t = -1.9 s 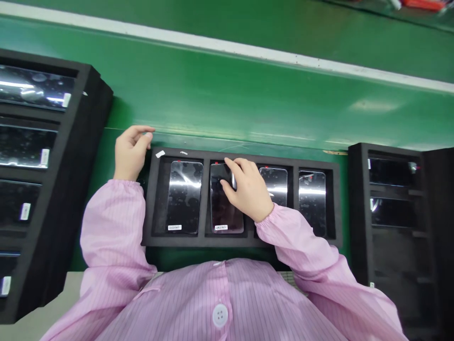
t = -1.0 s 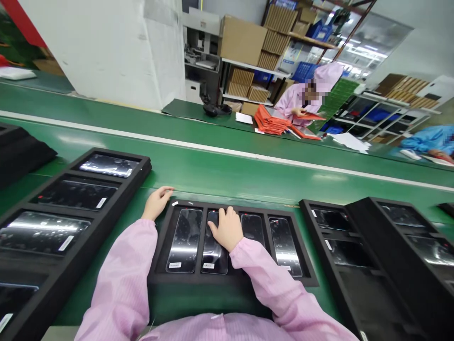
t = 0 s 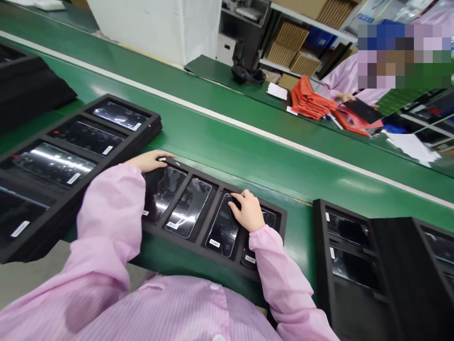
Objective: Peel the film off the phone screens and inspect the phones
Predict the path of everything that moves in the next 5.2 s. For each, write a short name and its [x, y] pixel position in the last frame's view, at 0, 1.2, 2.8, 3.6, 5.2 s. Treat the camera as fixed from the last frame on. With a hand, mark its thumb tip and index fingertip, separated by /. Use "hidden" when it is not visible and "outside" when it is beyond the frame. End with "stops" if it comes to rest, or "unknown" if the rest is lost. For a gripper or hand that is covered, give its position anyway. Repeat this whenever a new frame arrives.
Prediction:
left hand: [170, 166]/[174, 159] [167, 164]/[170, 159] [165, 165]/[166, 159] [166, 166]/[165, 160] unknown
right hand: [231, 202]/[232, 195] [237, 202]/[235, 194] [264, 216]/[262, 210] [272, 227]/[269, 215] [270, 223]/[265, 216]

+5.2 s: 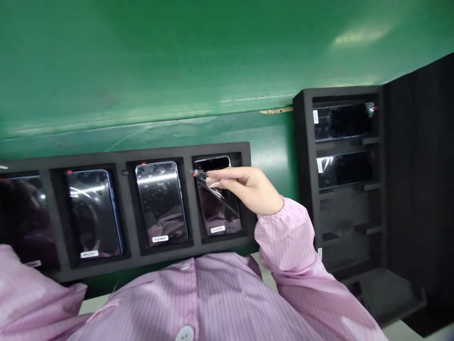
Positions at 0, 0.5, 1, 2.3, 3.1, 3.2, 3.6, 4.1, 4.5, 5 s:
blue smartphone: [28, 222] [28, 222] [28, 222] [28, 222] [30, 214] [27, 215] outside outside stops
blue smartphone: [95, 214] [95, 214] [95, 214] [95, 214] [95, 214] [95, 214] [95, 214] [95, 214] [100, 205] [101, 211]
blue smartphone: [162, 204] [162, 204] [162, 204] [162, 204] [162, 204] [162, 204] [162, 204] [162, 204] [146, 215] [148, 212]
blue smartphone: [219, 196] [219, 196] [219, 196] [241, 196] [213, 208] [212, 207] [203, 213] [196, 216] stops
right hand: [219, 181]/[205, 176] [241, 173]/[236, 147] [206, 208]/[208, 178] [233, 178]/[247, 142] [220, 178]/[238, 139] [219, 180]/[239, 142] [202, 189]/[221, 152] [154, 205]/[165, 169] [127, 219]/[160, 169] [138, 207]/[125, 162]

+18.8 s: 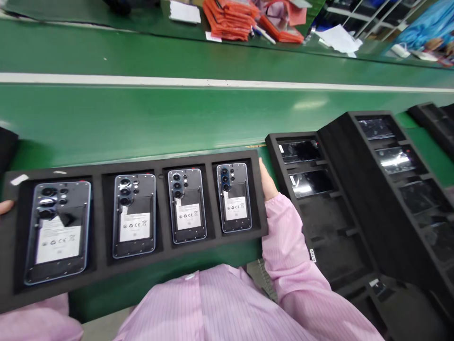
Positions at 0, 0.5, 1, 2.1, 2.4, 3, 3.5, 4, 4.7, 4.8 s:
black foam tray: [168, 215] [179, 214] stops
blue smartphone: [59, 232] [59, 232] [51, 257] outside outside outside outside hidden hidden hidden
blue smartphone: [135, 215] [135, 215] [135, 215] [135, 215] [135, 215] [135, 215] [136, 228] [138, 232] [105, 281] [111, 292]
blue smartphone: [187, 206] [187, 206] [187, 206] [187, 206] [184, 209] [160, 211] [161, 209] [169, 211] [158, 226] [169, 232]
blue smartphone: [235, 197] [235, 197] [244, 201] [181, 212] [128, 236] [122, 229] [125, 230] [148, 244] [107, 307] outside

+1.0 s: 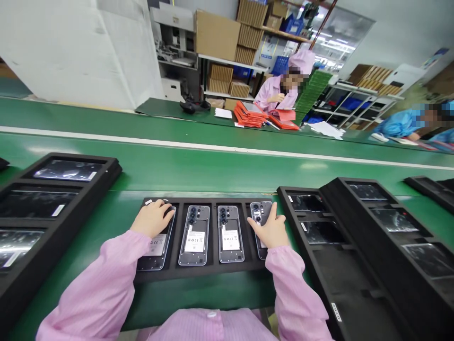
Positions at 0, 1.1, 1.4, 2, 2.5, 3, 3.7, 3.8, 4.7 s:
blue smartphone: [157, 239] [126, 245] [122, 249] [126, 246] [126, 247] [137, 267] [187, 269] [188, 271] [198, 271]
blue smartphone: [194, 235] [194, 235] [194, 235] [194, 235] [185, 240] [195, 238] [197, 249] [203, 253] [211, 263]
blue smartphone: [230, 233] [230, 233] [219, 231] [195, 234] [195, 233] [204, 233] [204, 237] [214, 240] [228, 252]
blue smartphone: [264, 228] [223, 229] [206, 229] [185, 234] [186, 235] [206, 243] [210, 253] [213, 263] [212, 276]
left hand: [173, 210]/[172, 206] [153, 195]/[168, 197] [150, 201]/[178, 202] [152, 198]/[175, 199] [152, 198]/[175, 198] [166, 193]/[175, 186] [202, 206]/[199, 201] [205, 221]/[199, 192] [219, 296]/[233, 261]
right hand: [251, 219]/[275, 205] [221, 216]/[245, 198] [207, 217]/[233, 188] [184, 223]/[210, 202] [183, 237]/[204, 203] [194, 234]/[210, 203] [189, 252]/[206, 194] [205, 238]/[203, 212] [210, 236]/[206, 243]

